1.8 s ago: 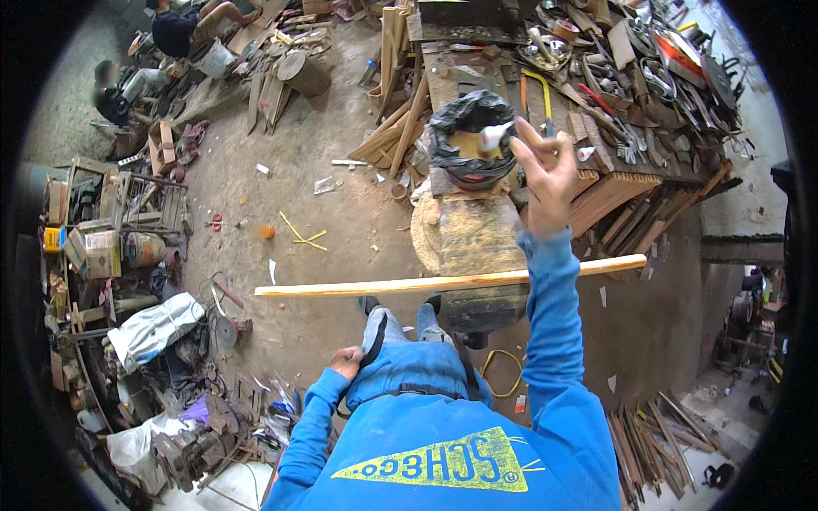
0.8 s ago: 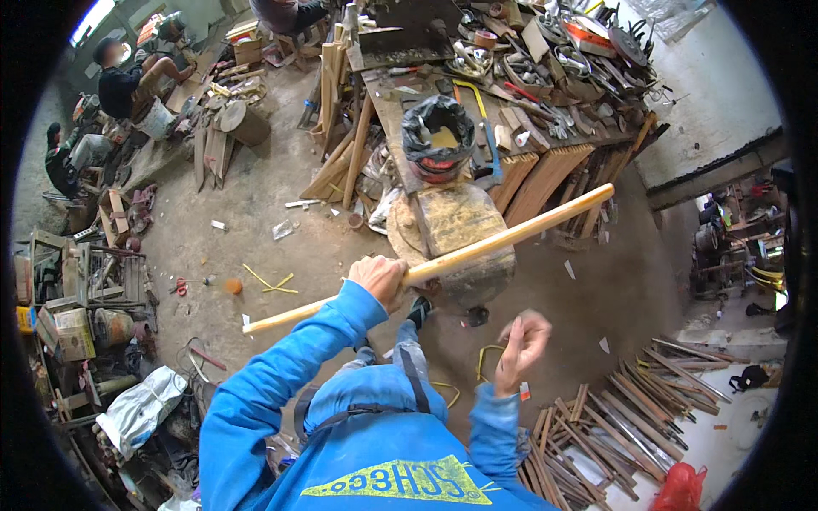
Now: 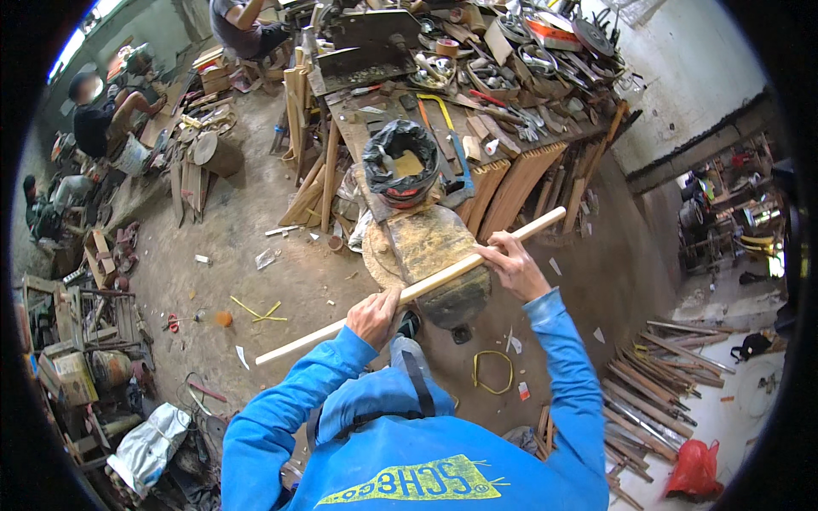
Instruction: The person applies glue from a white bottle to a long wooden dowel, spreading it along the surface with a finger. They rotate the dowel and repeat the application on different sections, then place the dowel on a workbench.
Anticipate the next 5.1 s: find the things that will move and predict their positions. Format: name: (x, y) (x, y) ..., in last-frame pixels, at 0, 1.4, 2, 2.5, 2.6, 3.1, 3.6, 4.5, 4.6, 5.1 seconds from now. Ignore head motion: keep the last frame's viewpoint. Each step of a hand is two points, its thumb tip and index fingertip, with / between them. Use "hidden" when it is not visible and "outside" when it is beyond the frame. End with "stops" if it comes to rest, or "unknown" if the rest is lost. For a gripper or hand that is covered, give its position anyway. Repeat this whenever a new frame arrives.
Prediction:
left hand: (397, 310)/(396, 289) (239, 380)/(234, 376) (391, 429)/(387, 427) (410, 440)/(407, 439) (401, 434)/(397, 435) (365, 415)/(363, 412) (334, 416)/(333, 410) (343, 413)/(342, 406) (344, 412)/(343, 406) (333, 407)/(333, 401)
right hand: (497, 264)/(492, 246) (536, 285)/(536, 286) (414, 165)/(407, 165) (406, 162)/(405, 156) (401, 147)/(404, 147) (340, 328)/(336, 321) (349, 326)/(347, 319) (284, 352)/(281, 349) (282, 356)/(280, 352) (355, 321)/(355, 316)

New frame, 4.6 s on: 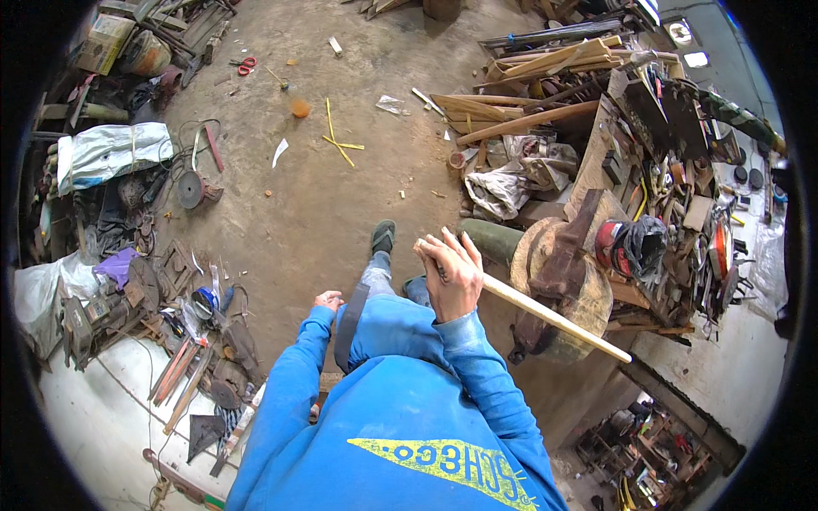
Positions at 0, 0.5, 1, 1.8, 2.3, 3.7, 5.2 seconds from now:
left hand: (337, 298)/(339, 291) (336, 288)/(340, 283) (493, 342)/(525, 332) (335, 277)/(329, 259) (530, 342)/(562, 328) (344, 279)/(345, 266) (337, 333)/(335, 327)
right hand: (423, 257)/(425, 253) (515, 300)/(517, 296) (578, 319)/(593, 305) (447, 309)/(483, 278) (632, 255)/(634, 245) (607, 351)/(614, 347) (463, 271)/(463, 263)

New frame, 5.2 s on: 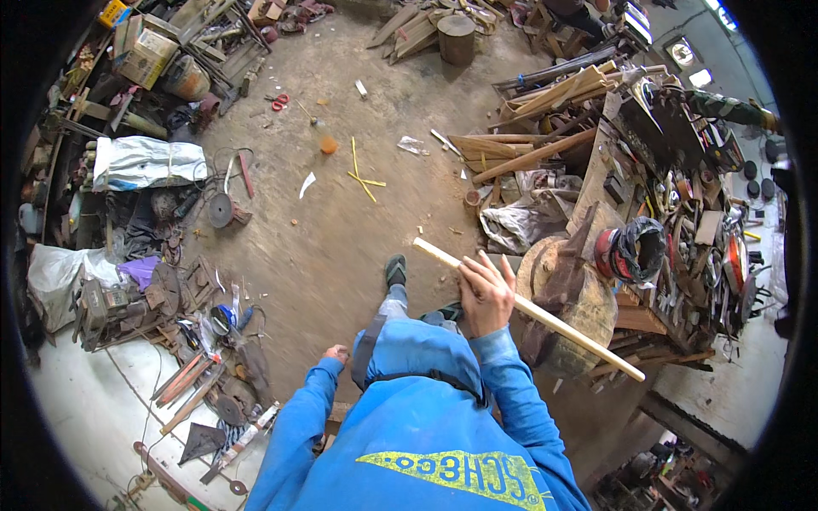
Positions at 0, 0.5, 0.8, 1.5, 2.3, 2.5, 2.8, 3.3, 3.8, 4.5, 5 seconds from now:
white glue bottle: hidden hidden hidden hidden hidden hidden (652, 252) (523, 339) (418, 295) (432, 302) (433, 304)
left hand: (347, 354)/(346, 348) (451, 308)/(475, 290) (382, 255)/(382, 238) (484, 320)/(508, 320) (611, 256)/(624, 221) (607, 253)/(617, 216) (612, 254)/(622, 219) (424, 324)/(447, 319) (308, 284)/(311, 276) (297, 289)/(301, 285) (305, 293)/(309, 288)
right hand: (458, 270)/(458, 263) (502, 284)/(538, 255) (578, 321)/(584, 312) (604, 374)/(629, 367) (624, 246)/(628, 236) (621, 225)/(624, 221) (663, 255)/(663, 244) (519, 343)/(537, 329) (405, 298)/(426, 299) (423, 301)/(440, 306) (423, 304)/(440, 307)

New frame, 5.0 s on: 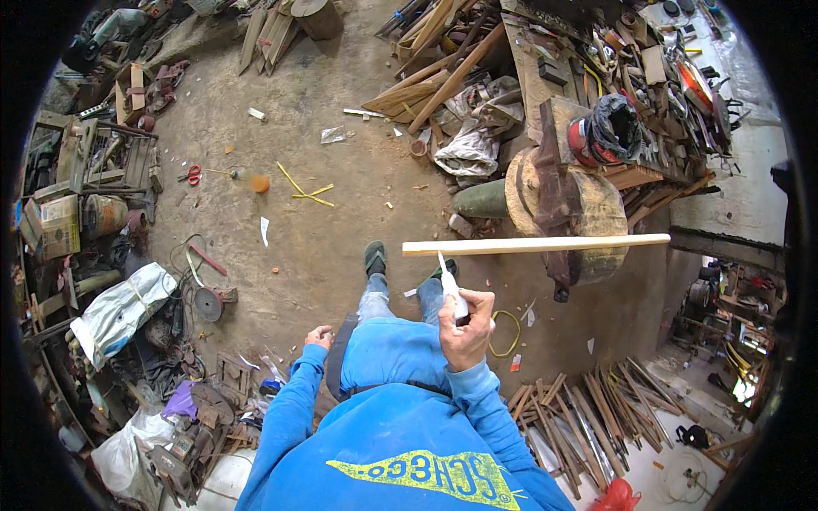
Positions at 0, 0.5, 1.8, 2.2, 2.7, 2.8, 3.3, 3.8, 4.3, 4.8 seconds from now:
white glue bottle: (452, 293) (493, 291) (560, 285) (582, 282) (607, 276) (613, 274) (628, 273) (642, 268) (655, 265) (665, 260)
left hand: (328, 334)/(328, 327) (332, 331)/(331, 325) (357, 333)/(354, 327) (363, 334)/(359, 328) (376, 331)/(372, 324) (378, 329)/(374, 322) (383, 326)/(380, 319) (391, 326)/(389, 320) (391, 327)/(387, 324) unknown
right hand: (445, 301)/(462, 294) (487, 297)/(503, 295) (556, 290)/(568, 289) (578, 286)/(588, 285) (604, 279)/(613, 279) (610, 278)/(618, 277) (626, 275)/(631, 276) (640, 271)/(645, 272) (653, 267)/(658, 269) (665, 260)/(670, 262)

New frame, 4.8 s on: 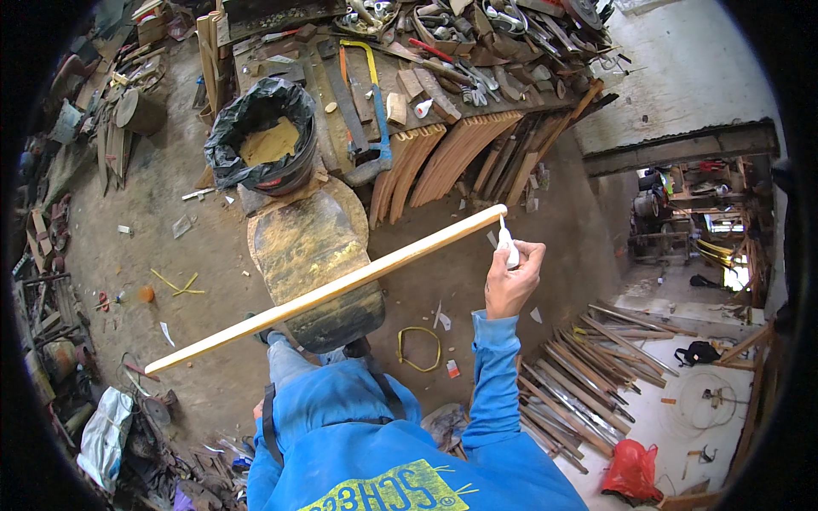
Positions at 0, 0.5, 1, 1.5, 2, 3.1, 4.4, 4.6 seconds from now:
long wooden dowel: (332, 289) (332, 289) (332, 289) (332, 289) (332, 289) (124, 260) (191, 400) (199, 400)
white glue bottle: (507, 247) (487, 274) (434, 295) (383, 178) hidden hidden hidden hidden
right hand: (508, 246)/(519, 245) (486, 279)/(502, 277) (426, 307)/(445, 301) (375, 198)/(403, 188) (458, 277)/(457, 269) (216, 384)/(192, 365) (171, 496)/(129, 485) unknown

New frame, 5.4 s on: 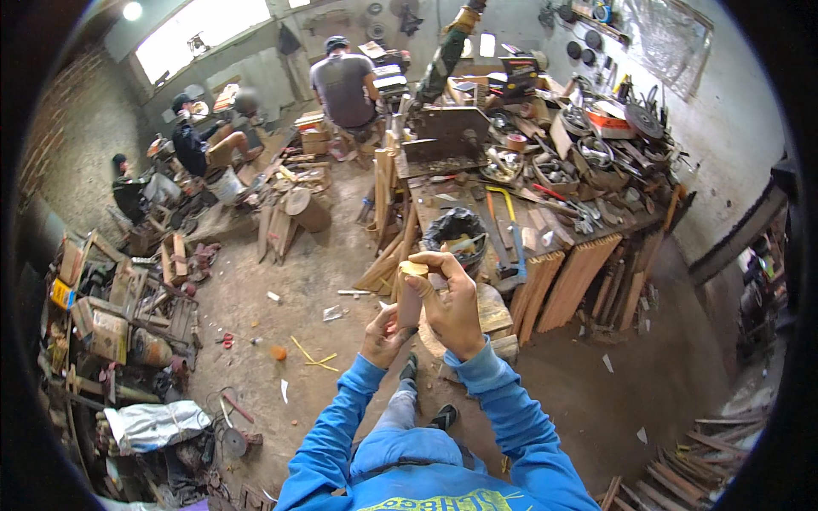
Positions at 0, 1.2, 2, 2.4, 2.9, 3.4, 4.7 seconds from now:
long wooden dowel: (409, 307) (348, 290) (359, 283) (355, 279) (324, 336) (327, 362) (307, 321)
left hand: (412, 328)/(406, 305) (365, 274)/(381, 250) (382, 272)/(405, 251) (376, 269)/(401, 245) (349, 321)/(365, 305) (379, 349)/(390, 332) (329, 317)/(352, 287)
right hand: (415, 271)/(422, 260) (457, 242)/(461, 241) (473, 250)/(472, 235) (463, 243)/(465, 234) (475, 321)/(474, 304) (466, 324)/(474, 298) (411, 278)/(409, 261)

